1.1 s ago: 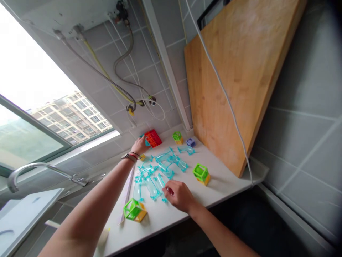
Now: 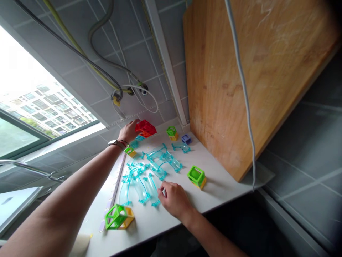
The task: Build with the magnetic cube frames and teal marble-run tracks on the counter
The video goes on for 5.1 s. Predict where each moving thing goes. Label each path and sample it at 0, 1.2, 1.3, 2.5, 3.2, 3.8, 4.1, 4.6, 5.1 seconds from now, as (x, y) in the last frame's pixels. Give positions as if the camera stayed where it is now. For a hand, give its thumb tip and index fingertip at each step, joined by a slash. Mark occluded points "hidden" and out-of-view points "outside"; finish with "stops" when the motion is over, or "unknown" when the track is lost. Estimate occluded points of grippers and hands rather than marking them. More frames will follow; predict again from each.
red cube frame: (151, 130) (161, 214) (164, 210) (162, 142) (166, 128) (159, 133) stops
red cube frame: (146, 127) (141, 231) (143, 225) (139, 221) (137, 208) (103, 198) (101, 196) (114, 196) (108, 189)
red cube frame: (141, 125) outside (119, 248) (115, 225) (123, 215) (86, 215) (87, 212) (103, 211) (99, 206)
orange cube frame: (147, 134) (167, 247) (167, 235) outside (117, 254) (77, 231) (57, 236) (109, 163) (115, 150)
orange cube frame: (142, 131) outside (149, 249) outside (123, 245) (101, 226) (100, 220) (109, 227) (105, 213)
orange cube frame: (138, 128) outside outside outside (114, 247) (96, 233) (98, 228) (106, 234) (102, 224)
teal cube frame: hidden (178, 253) (177, 247) hidden outside (163, 210) (166, 217) (170, 246) (157, 219)
teal cube frame: hidden outside outside hidden outside (129, 233) (129, 237) outside (121, 241)
teal cube frame: hidden outside outside outside outside (136, 229) (136, 229) (138, 246) (133, 237)
left hand: (142, 132)/(140, 122) (133, 249)/(140, 221) (132, 246)/(142, 219) (91, 250)/(134, 214) (105, 223)/(130, 209) (66, 231)/(96, 201) (65, 224)/(98, 198) (81, 223)/(112, 206) (79, 214)/(108, 199)
right hand: (160, 190)/(161, 194) (164, 212)/(158, 205) (172, 203)/(164, 201) (157, 144)/(166, 138) (163, 130)/(165, 123) (78, 250)/(106, 209) (69, 227)/(94, 207) (118, 157)/(128, 148) (119, 147)/(124, 141)

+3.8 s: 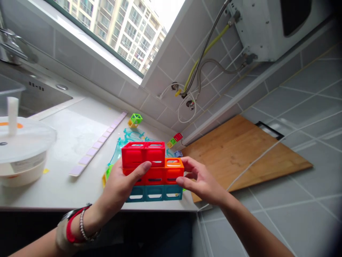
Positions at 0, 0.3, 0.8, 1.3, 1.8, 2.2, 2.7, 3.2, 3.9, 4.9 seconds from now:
red cube frame: (155, 154) (150, 150) (157, 159) (141, 146) (137, 144) (120, 133) (131, 136) (128, 132) (133, 135) (136, 137)
red cube frame: (134, 155) (130, 152) (138, 162) (123, 151) (118, 149) (97, 139) (112, 141) (105, 134) (112, 137) (118, 140)
orange cube frame: (174, 170) (177, 166) (164, 132) (141, 114) (138, 113) stops
orange cube frame: (155, 175) (151, 170) (157, 179) (143, 164) (139, 162) (127, 149) (135, 152) (129, 151) (134, 152) (134, 156)
orange cube frame: (136, 176) (133, 173) (139, 182) (125, 170) (120, 168) (109, 156) (119, 158) (110, 154) (114, 153) (119, 155)
teal cube frame: (173, 192) (171, 198) (176, 216) (163, 189) (160, 187) (151, 167) (158, 172) (167, 153) (168, 151) (162, 152)
teal cube frame: (154, 193) (148, 196) (151, 212) (139, 193) (135, 190) (130, 172) (138, 176) (150, 151) (149, 145) (145, 147)
teal cube frame: (136, 193) (129, 195) (132, 208) (120, 194) (116, 192) (109, 177) (116, 179) (106, 174) (113, 177) (116, 179)
left hand: (152, 161)/(147, 152) (146, 154)/(149, 151) (150, 162)/(159, 166) (131, 149)/(145, 155) (128, 147)/(141, 151) (114, 136)/(122, 136) (127, 140)/(135, 142) (125, 138)/(127, 136) (133, 147)/(125, 133) (137, 149)/(130, 136)
right hand: (178, 183)/(173, 167) (182, 166)/(174, 161) (165, 132)/(166, 130) (140, 112)/(146, 112) (143, 107)/(149, 109) (158, 163)/(156, 155) (159, 171)/(161, 166) (171, 150)/(170, 149) (163, 163)/(174, 146) (159, 163)/(167, 147)

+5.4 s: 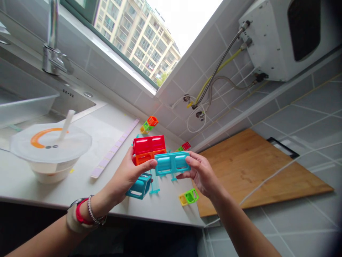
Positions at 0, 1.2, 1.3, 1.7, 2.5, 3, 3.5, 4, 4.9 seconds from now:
orange cube frame: (159, 153) hidden hidden hidden (167, 159) (165, 157) (164, 155) stops
orange cube frame: (144, 159) (143, 164) (142, 161) (144, 168) (143, 166) (142, 164) (141, 162) stops
teal cube frame: (181, 162) (174, 158) (175, 158) (176, 155) (180, 155) (199, 139) (192, 142) stops
teal cube frame: (163, 164) (156, 163) (156, 163) (156, 161) (155, 160) (153, 157) (152, 155) stops
left hand: (159, 160)/(148, 147) (157, 161)/(152, 148) (158, 160)/(152, 147) (155, 158)/(154, 152) (150, 158)/(152, 157) (148, 155)/(154, 160) (147, 153)/(151, 157) (145, 153)/(150, 156) (146, 152)/(149, 153)
right hand: (184, 158)/(178, 157) (179, 152)/(171, 160) (181, 150)/(172, 158) (182, 149)/(176, 155) (182, 151)/(176, 156) (204, 138)/(200, 139) (193, 138)/(194, 138) (190, 141)/(193, 140) (186, 146)/(196, 140)

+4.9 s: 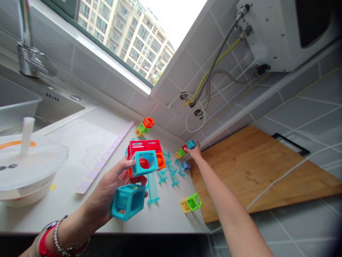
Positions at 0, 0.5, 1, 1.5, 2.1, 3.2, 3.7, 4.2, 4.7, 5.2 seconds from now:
red cube frame: (153, 146) (157, 152) (157, 157) (168, 169) (168, 167) outside outside (212, 254) (199, 206) (198, 199)
red cube frame: (137, 147) (140, 153) (143, 161) (151, 176) (150, 174) outside outside outside outside outside
orange cube frame: (160, 161) (166, 165) (164, 173) (175, 187) (173, 185) hidden hidden outside outside outside
orange cube frame: (131, 171) (137, 178) (150, 179) (159, 197) (157, 194) hidden hidden outside outside outside
teal cube frame: (145, 163) (153, 170) (174, 158) (152, 135) stops
teal cube frame: (128, 201) (133, 207) (138, 213) (143, 233) (139, 232) hidden hidden hidden outside outside
left hand: (138, 161)/(144, 161) (148, 167)/(148, 159) (149, 170)/(155, 175) (159, 186)/(163, 177) (157, 184)/(162, 177) outside outside outside outside outside
right hand: (185, 147)/(196, 140) (159, 196)/(158, 154) (176, 164)/(172, 148) (148, 134)/(153, 134) (146, 134)/(157, 129) outside outside outside/(211, 252) (197, 214)/(201, 207) (209, 220)/(204, 227)

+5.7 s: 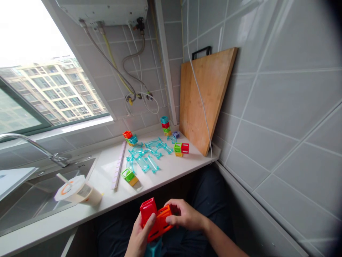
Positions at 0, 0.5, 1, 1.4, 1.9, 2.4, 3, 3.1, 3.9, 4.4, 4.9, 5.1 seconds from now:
red cube frame: (149, 211) (121, 216) (120, 216) (120, 215) (129, 212) (143, 219) (145, 176) (143, 176) (140, 171) stops
orange cube frame: (165, 218) (147, 179) (141, 170) (136, 170) (134, 167) stops
orange cube frame: (153, 228) (129, 229) (127, 229) (128, 227) (135, 227) (138, 235) (131, 234) (131, 235) (127, 235) (128, 235) (130, 233) (130, 227)
teal cube frame: (154, 248) (130, 253) (128, 251) (128, 249) (134, 248) (130, 255) outside outside outside outside outside outside
left hand: (157, 213)/(155, 210) (127, 212)/(142, 215) (125, 212)/(139, 216) (126, 211)/(139, 214) (135, 210)/(144, 213) (149, 227)/(149, 210) (133, 221)/(138, 214) (134, 223)/(138, 216) (129, 222)/(135, 217) (129, 223)/(136, 217) (131, 224)/(134, 214) (130, 222)/(131, 213)
right hand: (166, 224)/(163, 215) (145, 187)/(149, 175) (142, 176)/(142, 165) (138, 175)/(137, 163) (140, 210)/(140, 202) (144, 220)/(141, 208) (147, 180)/(151, 172) (143, 181)/(149, 173) (139, 179)/(145, 167) stops

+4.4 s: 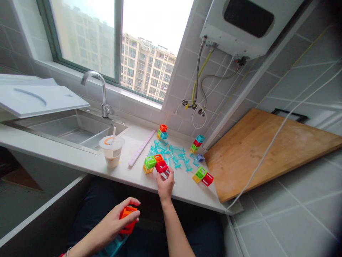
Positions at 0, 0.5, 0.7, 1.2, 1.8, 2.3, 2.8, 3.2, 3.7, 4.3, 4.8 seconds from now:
orange cube frame: (128, 219) (129, 217) (131, 212) (148, 174) (153, 171) (153, 168) (153, 169) (153, 169) (153, 169) (153, 169) (152, 166)
teal cube frame: (113, 246) (113, 244) (115, 241) (139, 195) (148, 189) (150, 188) (146, 190) (136, 195) (144, 205) (150, 215) (152, 223)
left hand: (139, 210)/(139, 207) (138, 212)/(138, 202) (138, 208)/(136, 198) (150, 176)/(148, 166) (155, 173)/(151, 165) (156, 172)/(151, 164) (155, 173)/(146, 169) (148, 175)/(139, 175) (151, 182)/(146, 185) (145, 175)/(144, 158) (151, 171)/(149, 161)
right hand: (159, 172)/(167, 167) (158, 173)/(167, 166) (158, 173)/(168, 166) (158, 174)/(167, 167) (159, 175)/(166, 166) (159, 175)/(166, 166) (161, 179)/(166, 167) (163, 180)/(169, 167) (139, 218)/(149, 195) (148, 221)/(154, 206) (149, 232)/(156, 213)

